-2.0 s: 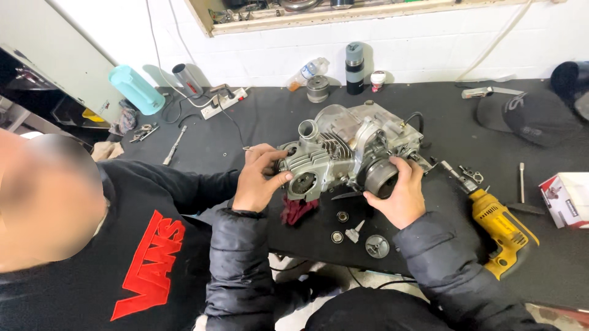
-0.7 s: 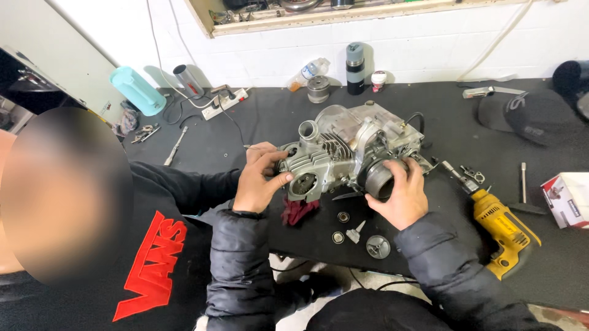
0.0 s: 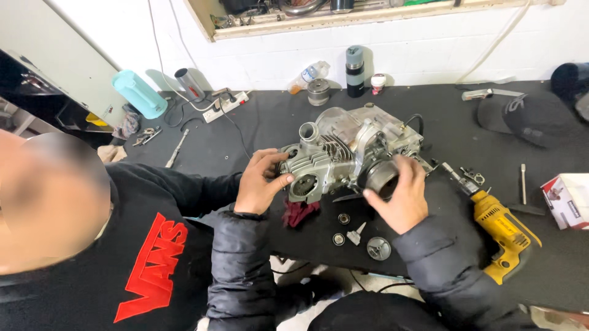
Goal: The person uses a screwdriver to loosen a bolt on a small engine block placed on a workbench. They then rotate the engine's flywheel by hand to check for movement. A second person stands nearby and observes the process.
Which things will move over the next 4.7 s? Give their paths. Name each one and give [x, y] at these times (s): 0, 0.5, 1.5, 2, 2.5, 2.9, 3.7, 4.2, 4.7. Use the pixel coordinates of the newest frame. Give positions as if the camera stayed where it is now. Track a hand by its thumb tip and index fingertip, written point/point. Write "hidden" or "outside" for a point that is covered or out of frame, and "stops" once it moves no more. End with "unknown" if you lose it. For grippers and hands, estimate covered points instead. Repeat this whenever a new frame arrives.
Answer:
right hand: [368, 193]/[399, 157] [367, 191]/[398, 158] [370, 198]/[383, 167] [368, 192]/[404, 156] [368, 192]/[401, 158] [367, 192]/[399, 157] [367, 193]/[400, 158] [371, 190]/[408, 156] [372, 192]/[406, 156]

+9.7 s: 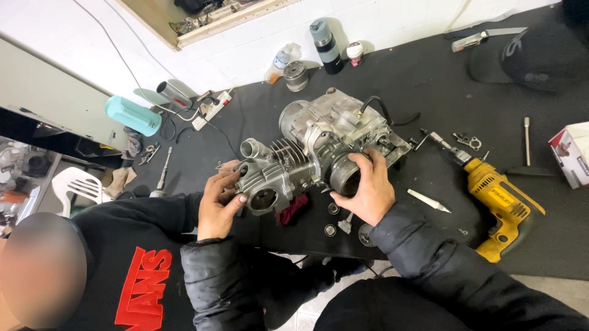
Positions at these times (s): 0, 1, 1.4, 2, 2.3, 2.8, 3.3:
right hand: [334, 195]/[354, 154] [334, 189]/[363, 150] [334, 194]/[357, 153] [338, 197]/[343, 160] [335, 193]/[344, 158] [334, 186]/[365, 149] [335, 194]/[351, 153]

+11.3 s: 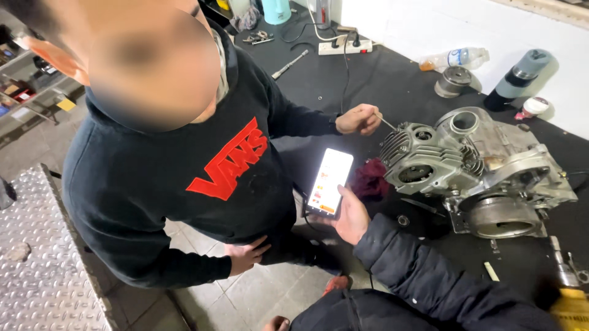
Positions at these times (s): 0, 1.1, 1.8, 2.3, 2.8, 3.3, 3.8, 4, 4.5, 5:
round metal engine flywheel: [502, 218] [502, 218] [502, 218] [502, 218] [502, 218] [502, 218] [502, 218] [502, 218] [502, 218] [494, 229]
black smartphone: [329, 183] [318, 152] [307, 159] [310, 163] stops
left hand: [275, 311]/[291, 316] [256, 263]/[266, 254] [247, 262]/[259, 254] [242, 268]/[254, 267] [348, 215]/[352, 212] [387, 288]/[383, 280] [384, 228]/[376, 206] [390, 196]/[375, 166] [402, 187]/[391, 139] [405, 183]/[392, 138]
right hand: [340, 187]/[321, 184] [324, 150]/[318, 148] [301, 178]/[301, 162] [316, 217]/[308, 212] [429, 301]/[424, 290] outside/[459, 327] [477, 320]/[471, 304] [506, 298]/[504, 277] [471, 249]/[512, 222] [472, 238]/[508, 219]

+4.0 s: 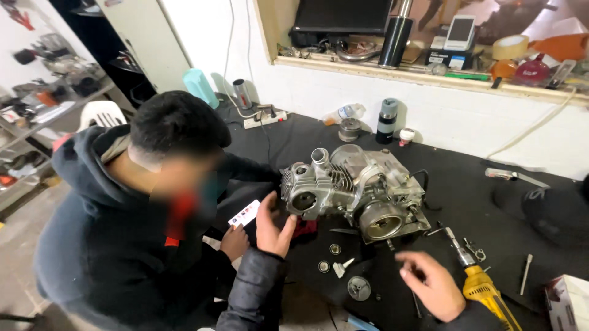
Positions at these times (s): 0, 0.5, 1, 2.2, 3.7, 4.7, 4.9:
left hand: [292, 217]/[274, 196] [299, 207]/[281, 173] [300, 203]/[282, 172] [302, 209]/[280, 172] stops
right hand: [402, 277]/[398, 261] [362, 243]/[373, 211] [362, 234]/[371, 210] [361, 227]/[393, 206] [359, 234]/[373, 209] [357, 228]/[386, 204] [353, 229]/[382, 203]

